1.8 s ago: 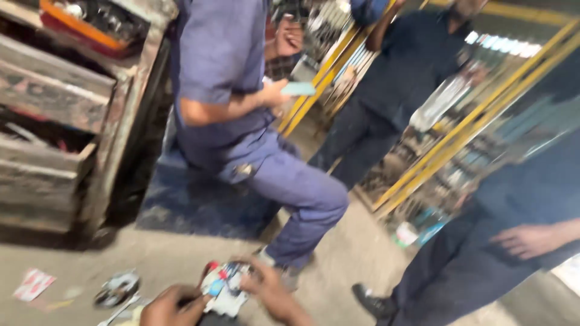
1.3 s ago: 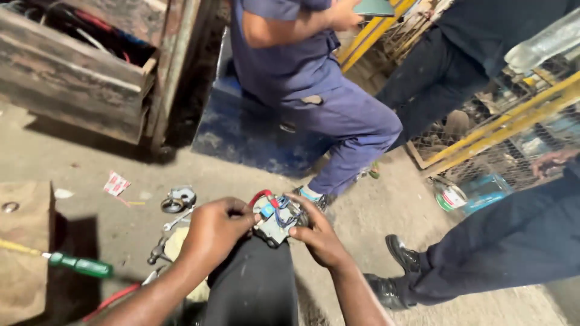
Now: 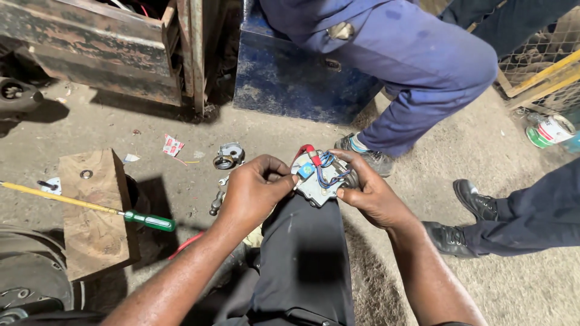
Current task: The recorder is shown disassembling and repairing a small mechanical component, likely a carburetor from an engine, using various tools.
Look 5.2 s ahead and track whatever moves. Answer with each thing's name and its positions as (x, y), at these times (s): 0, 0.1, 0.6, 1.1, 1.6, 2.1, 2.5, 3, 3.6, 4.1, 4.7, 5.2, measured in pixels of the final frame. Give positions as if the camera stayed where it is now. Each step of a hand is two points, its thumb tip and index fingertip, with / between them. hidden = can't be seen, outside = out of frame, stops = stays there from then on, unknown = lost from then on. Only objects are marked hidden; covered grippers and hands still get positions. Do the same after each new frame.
grey metal motor part with blue relay and red cable: (319, 177) (319, 178) (309, 185) (324, 171) (314, 179) (308, 182) (308, 180) (306, 181) (297, 198) (316, 173) (316, 171) (305, 177)
left hand: (294, 179)/(288, 177) (293, 180)/(288, 179) (282, 183)/(277, 184) (289, 177)/(298, 168) (295, 185)/(291, 170) (282, 189)/(285, 176) (282, 188)/(285, 175) (282, 189)/(283, 182) (281, 200)/(274, 195) (286, 167)/(291, 163) (294, 177)/(296, 170) (286, 179)/(282, 178)
right hand: (336, 192)/(329, 153) (334, 194)/(329, 155) (331, 201)/(318, 162) (329, 183)/(335, 145) (316, 193)/(306, 167) (302, 199)/(298, 172) (300, 198)/(298, 170) (299, 195)/(298, 169) (290, 212)/(288, 187) (310, 181)/(310, 155) (304, 180)/(308, 156) (296, 183)/(299, 161)

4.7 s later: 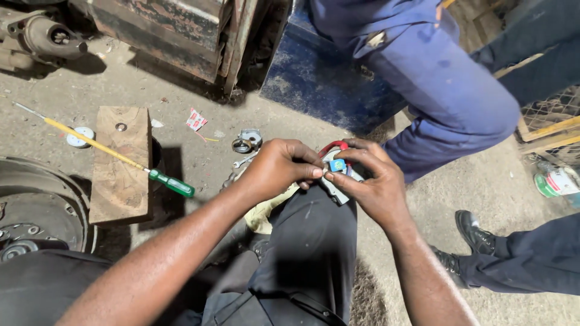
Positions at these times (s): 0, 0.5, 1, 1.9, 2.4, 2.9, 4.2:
grey metal motor part with blue relay and red cable: (343, 171) (331, 174) (331, 175) (350, 174) (340, 163) (305, 146) (290, 149)
long screwdriver with green handle and yellow shaft: (111, 152) (111, 152) (111, 152) (111, 152) (105, 137) hidden hidden
left hand: (319, 173)/(322, 167) (310, 174)/(305, 172) (307, 176)/(311, 166) (304, 168)/(310, 155) (158, 180)/(176, 165) unknown
right hand: (329, 178)/(337, 156) (323, 178)/(328, 158) (325, 176)/(329, 157) (356, 174)/(344, 157) (334, 171)/(334, 149) (299, 158)/(294, 134) (289, 154)/(275, 137)

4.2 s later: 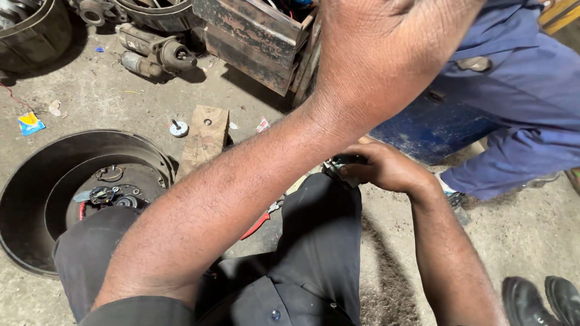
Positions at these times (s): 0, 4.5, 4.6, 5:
grey metal motor part with blue relay and red cable: (345, 168) (362, 163) (366, 161) (367, 167)
right hand: (343, 173)/(332, 156) (348, 173)/(342, 155) (350, 173)/(344, 154) (354, 176)/(348, 162)

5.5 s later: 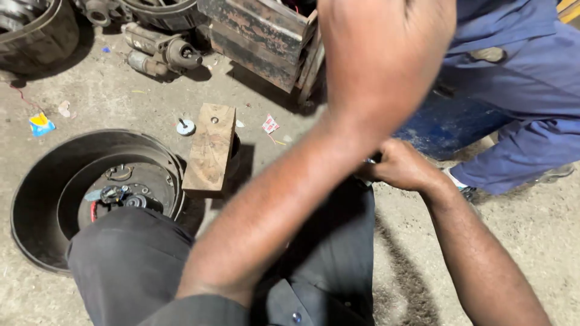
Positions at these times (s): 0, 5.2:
left hand: outside/(420, 21) (150, 210)/(151, 208)

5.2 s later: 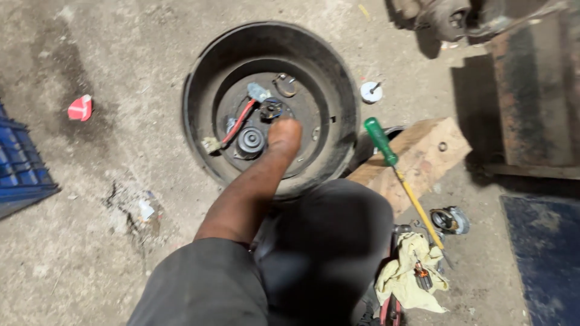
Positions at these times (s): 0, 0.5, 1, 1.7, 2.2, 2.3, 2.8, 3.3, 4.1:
long screwdriver with green handle and yellow shaft: (407, 188) (407, 188) (407, 188) (407, 188) (407, 188) (407, 188) (407, 188) (407, 188) outside
left hand: (291, 132)/(291, 130) (303, 116)/(304, 111) (508, 181)/(510, 155) outside outside outside outside (482, 121)/(481, 95) outside

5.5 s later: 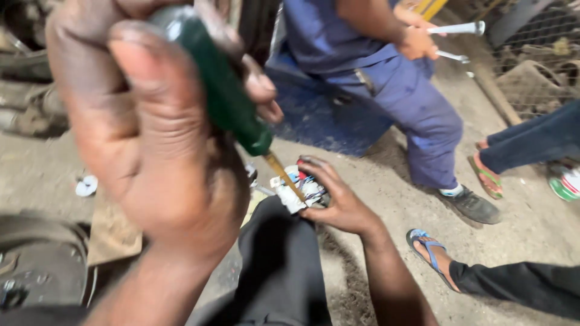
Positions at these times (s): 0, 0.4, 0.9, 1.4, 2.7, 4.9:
grey metal motor part with blue relay and red cable: (299, 189) (300, 194) (298, 196) (296, 198) (295, 203) (275, 183)
long screwdriver with green handle and yellow shaft: hidden (295, 140) (307, 139) (297, 147) (295, 148) hidden
right hand: (303, 215)/(301, 165) (300, 222)/(298, 168) (295, 226)/(295, 170) (294, 230)/(292, 174) (294, 232)/(289, 176) (290, 199)/(279, 186)

